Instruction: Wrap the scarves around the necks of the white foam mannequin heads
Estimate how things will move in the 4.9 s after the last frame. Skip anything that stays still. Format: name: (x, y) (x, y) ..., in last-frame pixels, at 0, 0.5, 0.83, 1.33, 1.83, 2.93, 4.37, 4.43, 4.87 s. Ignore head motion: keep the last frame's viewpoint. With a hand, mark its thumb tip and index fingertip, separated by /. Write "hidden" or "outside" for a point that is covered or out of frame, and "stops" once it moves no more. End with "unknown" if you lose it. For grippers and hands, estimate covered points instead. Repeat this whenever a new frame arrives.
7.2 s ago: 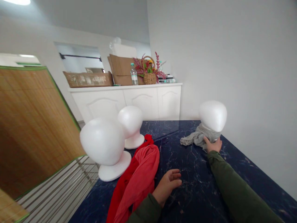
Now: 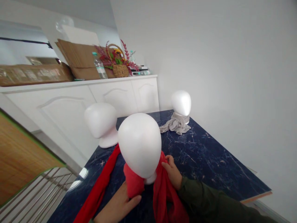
white foam mannequin head: (140, 147) (140, 147) (140, 147) (140, 147) (140, 147) (140, 147) (200, 119) (201, 118) (201, 121)
coral pink scarf: (160, 185) (153, 195) (149, 196) (144, 189) (148, 187) (139, 184) (191, 144) (194, 141) (193, 143)
red scarf: (100, 186) (100, 186) (100, 186) (100, 186) (100, 186) (100, 186) (100, 186) (107, 160) (121, 152)
left hand: (137, 196)/(141, 181) (144, 187)/(144, 174) (141, 189)/(146, 182) (150, 197)/(149, 176) (141, 188)/(146, 184) (124, 189)/(134, 174) (134, 153)/(129, 146) (126, 155)/(120, 152) (122, 159)/(125, 156)

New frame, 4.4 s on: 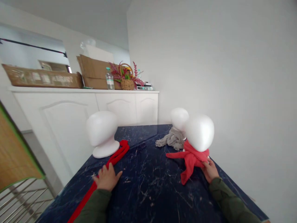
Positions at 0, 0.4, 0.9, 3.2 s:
white foam mannequin head: (103, 133) (103, 133) (103, 133) (125, 147)
red scarf: (103, 170) (116, 164) (115, 169) outside
left hand: (122, 167)/(116, 163) (117, 171)/(120, 169) (130, 173)/(135, 170) (140, 173)/(133, 165)
right hand: (200, 160)/(203, 158) (201, 163)/(203, 162) (194, 169)/(202, 163) outside

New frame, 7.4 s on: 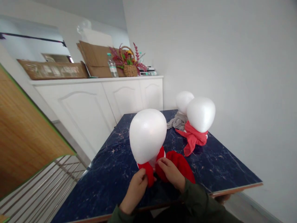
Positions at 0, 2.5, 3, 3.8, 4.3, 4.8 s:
white foam mannequin head: (148, 138) (226, 138) stops
red scarf: (163, 166) (222, 168) (223, 170) stops
left hand: (150, 177)/(154, 175) (213, 173)/(213, 158) (181, 163)/(181, 158) (150, 148)/(150, 147) stops
right hand: (158, 163)/(157, 167) (233, 156)/(227, 154) (240, 166)/(244, 160) (147, 147)/(145, 150) stops

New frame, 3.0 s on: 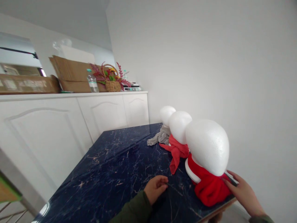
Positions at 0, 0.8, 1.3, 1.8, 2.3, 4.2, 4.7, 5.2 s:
white foam mannequin head: (207, 151) (207, 151) (207, 151) (207, 151) (207, 151) (187, 152) (137, 144) (139, 143)
red scarf: (209, 186) (209, 186) (209, 186) (209, 186) (209, 186) (193, 192) (147, 174) (155, 171)
left hand: (168, 188)/(168, 180) (131, 173)/(133, 172) (131, 175)/(134, 172) (130, 175)/(134, 172) (129, 178)/(134, 170) (131, 176)/(135, 172) (129, 173)/(130, 163) (132, 174)/(135, 168)
right hand: (225, 178)/(227, 170) (129, 172)/(126, 177) (129, 172)/(125, 176) (129, 174)/(126, 176) (127, 176)/(127, 181) (176, 164)/(217, 147) (134, 149)/(152, 135) (160, 159)/(160, 155)

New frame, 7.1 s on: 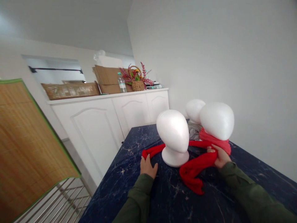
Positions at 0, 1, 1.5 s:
red scarf: (200, 162) (148, 222) (165, 183)
right hand: (208, 147)/(211, 149) (151, 208)/outside (178, 142)/(180, 153)

